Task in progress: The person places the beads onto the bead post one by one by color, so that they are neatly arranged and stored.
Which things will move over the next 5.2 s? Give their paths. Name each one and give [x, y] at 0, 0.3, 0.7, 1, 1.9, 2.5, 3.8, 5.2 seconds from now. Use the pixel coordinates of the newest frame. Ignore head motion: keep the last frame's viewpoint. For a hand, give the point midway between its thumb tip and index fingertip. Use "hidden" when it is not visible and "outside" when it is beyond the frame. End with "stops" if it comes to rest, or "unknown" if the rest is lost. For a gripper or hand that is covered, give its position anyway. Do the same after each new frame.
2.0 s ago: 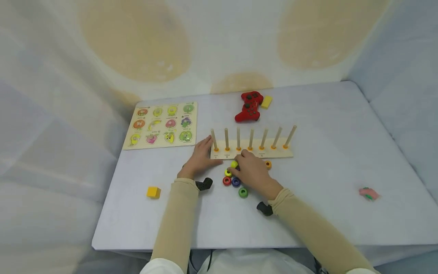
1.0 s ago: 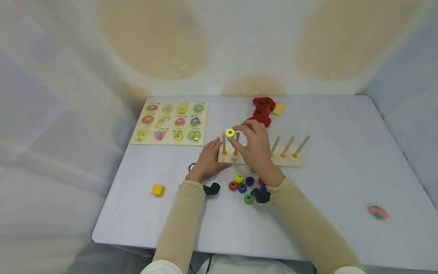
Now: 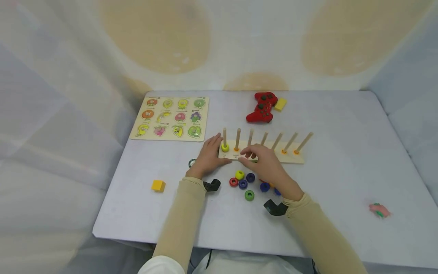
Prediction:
yellow bead: [240, 174] [240, 174] [239, 174] [236, 172] [226, 128] [225, 145] stops
red bead: [233, 182] [233, 182] [233, 182] [233, 182] [233, 182] [233, 182] [243, 132] [237, 149]
right hand: [241, 156] [245, 171] [241, 176] [240, 173] [229, 130] [235, 144] [244, 136] [259, 150]

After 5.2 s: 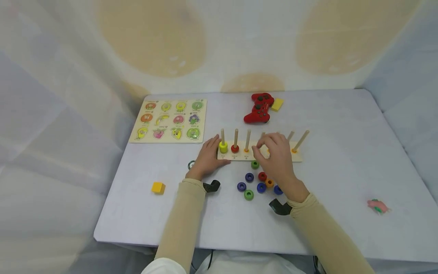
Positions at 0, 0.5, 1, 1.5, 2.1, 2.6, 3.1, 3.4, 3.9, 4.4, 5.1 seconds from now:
red bead: [262, 177] [262, 177] [256, 158] [237, 130] [235, 146] stops
purple bead: [249, 177] [249, 177] [249, 177] [249, 177] [249, 177] [249, 177] [250, 177] [251, 154] [250, 129] [250, 130] [246, 150]
right hand: [256, 149] [262, 177] [257, 159] [238, 130] [241, 126] [242, 165] [250, 177] [252, 157] [252, 130] [251, 130] [247, 141]

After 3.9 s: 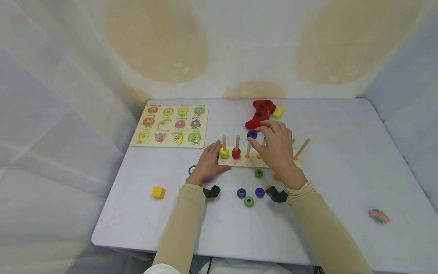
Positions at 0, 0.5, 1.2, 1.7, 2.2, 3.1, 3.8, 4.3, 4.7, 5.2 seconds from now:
purple bead: [252, 135] [251, 136] [248, 156] stops
purple bead: [242, 193] [242, 193] [242, 193] [242, 193] [249, 169] [249, 152] stops
green bead: [259, 173] [259, 173] [259, 173] [259, 173] [259, 173] [259, 173] [259, 173] [259, 167] [268, 137] [266, 136]
right hand: [253, 136] [253, 136] [249, 147] [240, 194] [249, 171] [256, 134] [263, 169] [260, 167] [271, 138] [270, 136]

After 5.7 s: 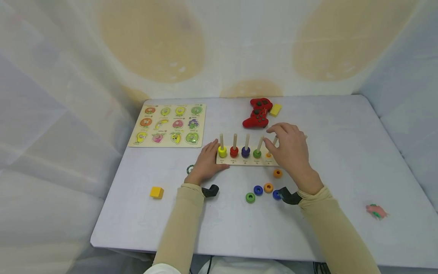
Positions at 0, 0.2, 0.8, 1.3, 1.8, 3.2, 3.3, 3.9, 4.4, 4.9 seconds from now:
green bead: [250, 198] [250, 198] [251, 192] [266, 133] [259, 154] stops
orange bead: [278, 174] [278, 174] [278, 174] [278, 174] [278, 174] [283, 143] [281, 137] [273, 151] [270, 159] [270, 159]
right hand: [268, 137] [260, 154] [251, 193] [266, 134] [264, 134] [281, 146] [280, 140] [277, 140] [266, 182] [269, 181]

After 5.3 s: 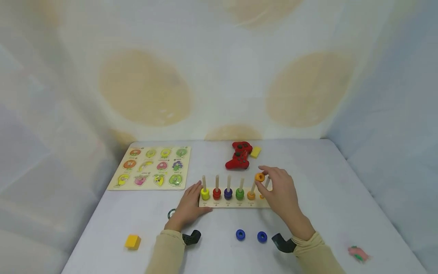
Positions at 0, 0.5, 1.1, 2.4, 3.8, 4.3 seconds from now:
orange bead: [259, 177] [257, 176] [252, 193] stops
blue bead: [240, 234] [240, 234] [240, 234] [270, 177] [263, 196] [263, 196]
blue bead: [262, 237] [262, 237] [262, 237] [262, 237] [277, 184] [269, 177]
right hand: [258, 177] [256, 174] [251, 207] [271, 178] [275, 187] [268, 177]

